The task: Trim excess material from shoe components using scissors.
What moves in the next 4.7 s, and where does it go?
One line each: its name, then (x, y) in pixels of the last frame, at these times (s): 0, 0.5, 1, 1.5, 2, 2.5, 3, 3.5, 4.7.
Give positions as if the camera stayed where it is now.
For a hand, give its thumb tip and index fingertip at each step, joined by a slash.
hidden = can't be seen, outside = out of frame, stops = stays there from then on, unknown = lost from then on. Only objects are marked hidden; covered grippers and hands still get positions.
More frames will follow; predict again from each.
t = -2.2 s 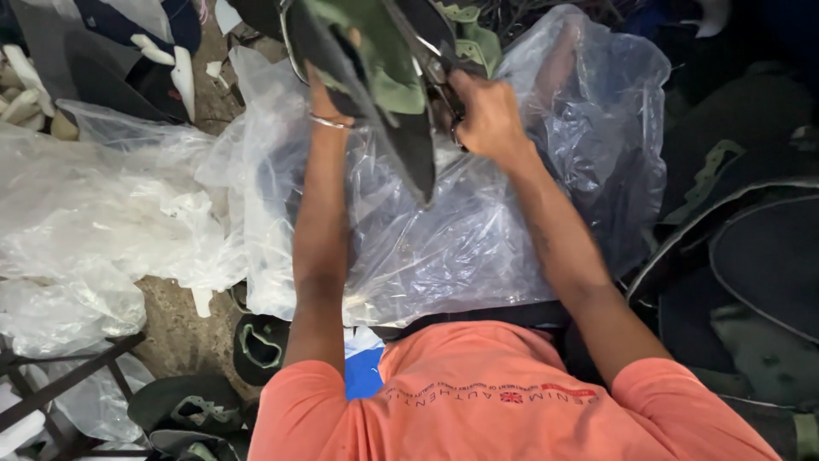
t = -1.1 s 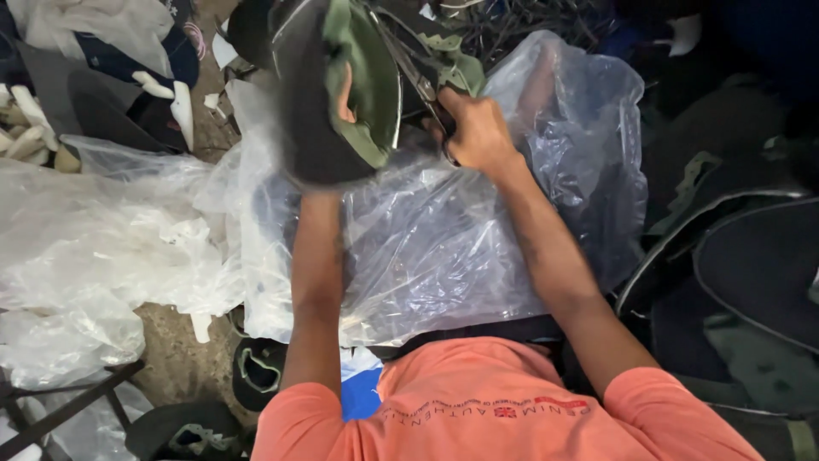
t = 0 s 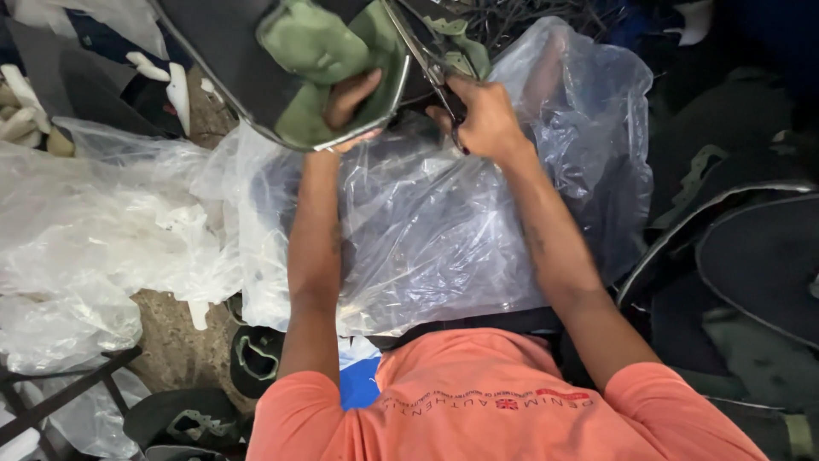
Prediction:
large metal scissors: (434, 74) (447, 68) (470, 46) (469, 49) (483, 39) (493, 43) (530, 31) (591, 14) (499, 24)
black and green shoe upper: (301, 61) (339, 54) (348, 61) (358, 54) (374, 52) (381, 60) (378, 45) (432, 89) (367, 25)
left hand: (376, 73)/(375, 54) (397, 94)/(399, 86) (410, 100)/(413, 82) (418, 101)/(418, 84) (420, 117)/(423, 99) (414, 129)/(421, 107) (390, 141)/(404, 128) (397, 155)/(414, 154) (377, 57)/(396, 53)
right hand: (432, 113)/(449, 94) (434, 107)/(460, 84) (463, 95)/(484, 50) (470, 91)/(485, 54) (478, 79)/(496, 45) (483, 78)/(504, 49) (501, 56)/(531, 36) (536, 42)/(546, 24) (453, 59)/(476, 32)

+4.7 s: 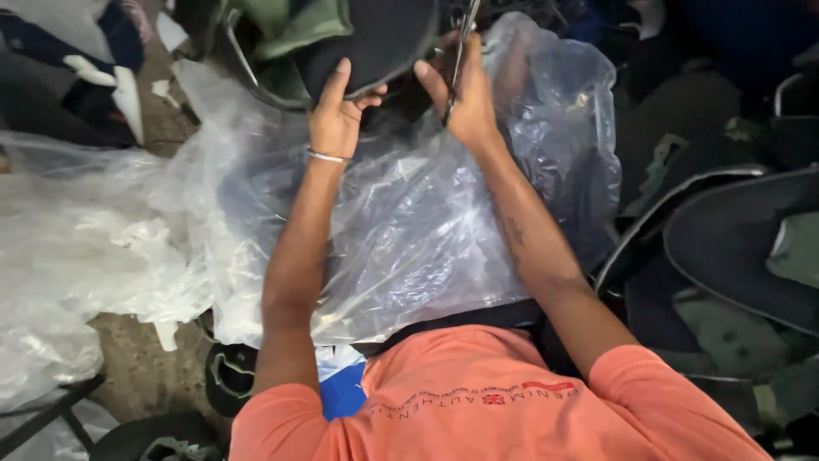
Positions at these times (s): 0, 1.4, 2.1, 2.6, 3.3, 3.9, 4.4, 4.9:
large metal scissors: (463, 32) (439, 54) (430, 62) (433, 57) (445, 52) (486, 41) (441, 67) (399, 85)
black and green shoe upper: (333, 38) (318, 64) (311, 62) (328, 68) (355, 79) (355, 92) (391, 137) (311, 132)
left hand: (345, 69)/(364, 64) (319, 109)/(314, 97) (309, 113)/(308, 105) (318, 123)/(324, 115) (334, 126)/(334, 107) (330, 117)/(335, 115) (312, 69)/(339, 45) (246, 57)/(245, 44)
right hand: (421, 68)/(442, 41) (439, 95)/(461, 52) (422, 104)/(445, 60) (440, 97)/(448, 58) (452, 90)/(462, 59) (450, 62)/(464, 51) (437, 103)/(420, 72) (414, 122)/(410, 80)

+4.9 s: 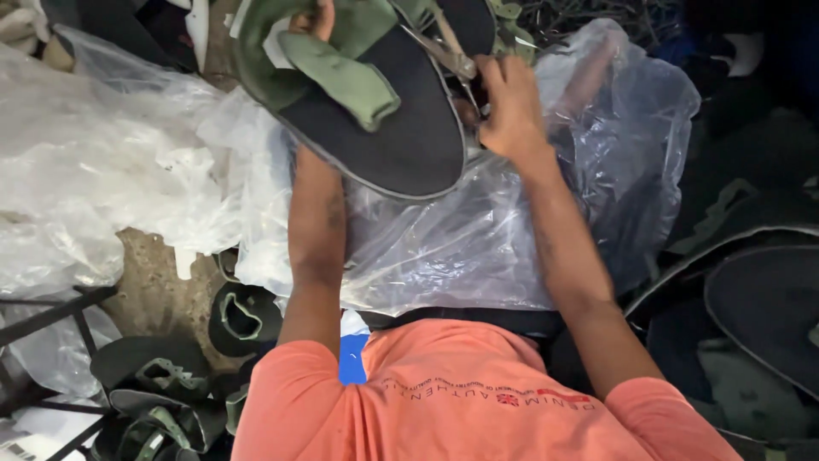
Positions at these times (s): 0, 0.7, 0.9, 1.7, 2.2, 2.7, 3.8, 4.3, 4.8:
large metal scissors: (462, 64) (464, 64) (473, 48) (510, 31) (534, 21) (494, 55) (477, 57) (489, 46) (439, 72)
black and green shoe upper: (356, 90) (381, 107) (382, 79) hidden hidden hidden hidden hidden hidden
black and green shoe upper: (406, 13) (406, 13) (406, 13) (406, 13) outside (421, 111) (391, 101) (379, 90) (367, 80)
left hand: outside (358, 13)/(365, 2) (354, 6)/outside (528, 120)/(570, 82) outside (383, 23)/(382, 2) (381, 15)/(384, 15) unknown
right hand: (466, 106)/(475, 63) (470, 93)/(479, 61) (477, 87)/(485, 65) (473, 90)/(485, 71) (489, 55)/(504, 59) (461, 91)/(485, 71) (463, 111)/(457, 83) (451, 101)/(463, 57) (450, 116)/(457, 68)

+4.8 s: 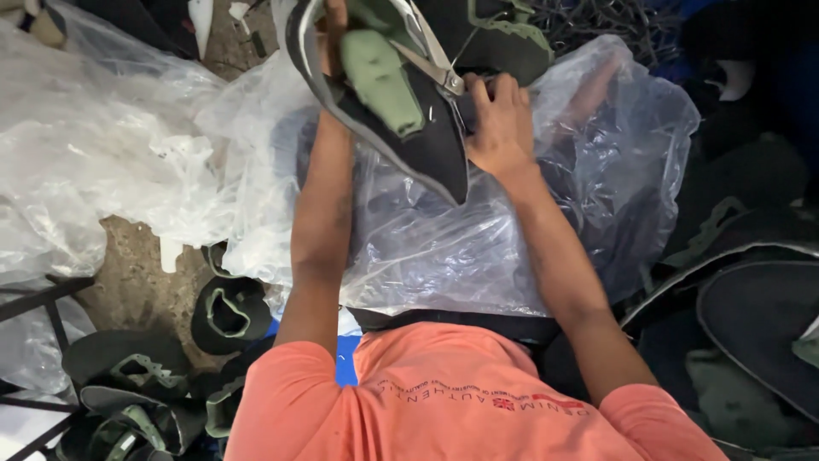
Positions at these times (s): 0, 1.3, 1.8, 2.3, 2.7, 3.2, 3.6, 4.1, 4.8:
large metal scissors: (450, 82) (479, 71) (479, 68) (479, 84) (479, 80) (503, 61) (486, 63) (489, 66) (502, 62)
black and green shoe upper: (381, 87) (407, 86) (398, 55) (319, 24) (308, 25) (411, 56) (363, 45) (385, 58) (367, 35)
left hand: outside (398, 24)/(405, 11) (369, 36)/(395, 23) (409, 28)/(426, 9) (414, 51)/(431, 38) (427, 45)/(427, 8) (416, 30)/outside (401, 62)/(408, 30) (386, 97)/(391, 65)
right hand: (459, 125)/(468, 79) (470, 112)/(487, 85) (482, 120)/(488, 95) (477, 122)/(492, 109) (487, 115)/(490, 91) (498, 98)/(510, 81) (478, 105)/(502, 70) (480, 103)/(503, 65) (479, 99)/(508, 65)

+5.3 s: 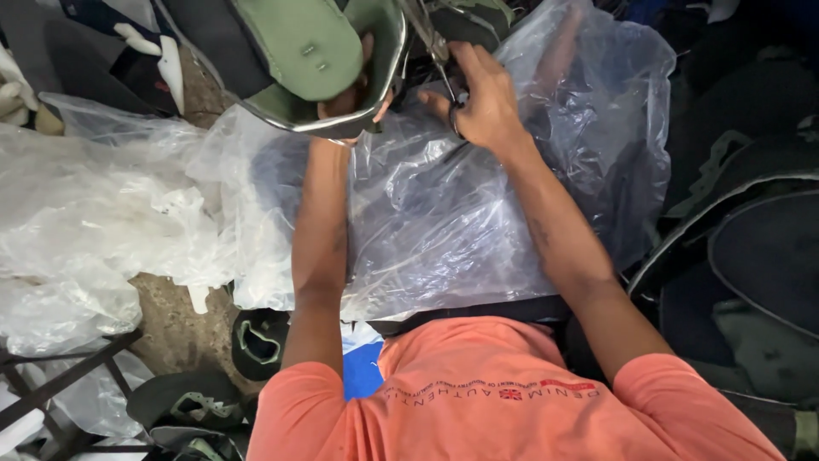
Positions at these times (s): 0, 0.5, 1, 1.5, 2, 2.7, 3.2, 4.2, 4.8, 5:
large metal scissors: (438, 51) (453, 45) (477, 28) (480, 26) (490, 26) (488, 25) (494, 28) (551, 63) (470, 44) (459, 44)
black and green shoe upper: (301, 54) (335, 62) (379, 65) (384, 64) (387, 68) (387, 65) (380, 66) (453, 29) (274, 45) (306, 41)
left hand: (351, 130)/(348, 98) (361, 135)/(355, 103) (424, 100)/(415, 67) (434, 112)/(423, 78) (417, 127)/(412, 86) (422, 128)/(418, 94) (405, 125)/(417, 94) (354, 93)/(377, 53) (355, 50)/(367, 26) (370, 52)/(397, 37)
right hand: (423, 98)/(448, 45) (438, 93)/(463, 33) (472, 72)/(487, 25) (484, 66)/(498, 16) (479, 65)/(511, 14) (478, 63)/(509, 15) (477, 59)/(505, 20) (517, 47)/(519, 14) (439, 83)/(486, 41) (427, 85)/(472, 52)

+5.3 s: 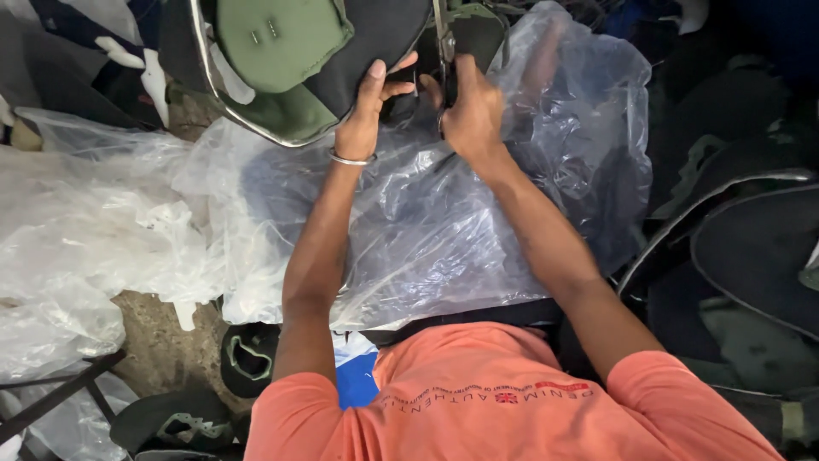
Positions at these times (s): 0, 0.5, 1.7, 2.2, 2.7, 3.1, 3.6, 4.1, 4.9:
large metal scissors: (445, 46) (463, 36) (462, 40) (461, 38) (455, 46) (487, 40) (468, 53) (473, 89) (410, 82)
black and green shoe upper: (307, 54) (306, 38) (337, 49) (361, 54) (349, 60) (363, 67) (391, 95) (404, 120) (359, 116)
left hand: (378, 64)/(398, 49) (339, 75)/(344, 71) (342, 95)/(344, 83) (352, 105)/(353, 90) (335, 103)/(337, 92) (338, 111)/(338, 93) (338, 81)/(347, 61) (349, 85)/(358, 62) (299, 50)/(312, 55)
right hand: (426, 77)/(454, 67) (442, 70)/(471, 46) (456, 82)/(485, 40) (468, 76)/(478, 51) (457, 85)/(470, 61) (455, 63)/(476, 52) (447, 95)/(438, 51) (441, 95)/(430, 79) (437, 117)/(429, 85)

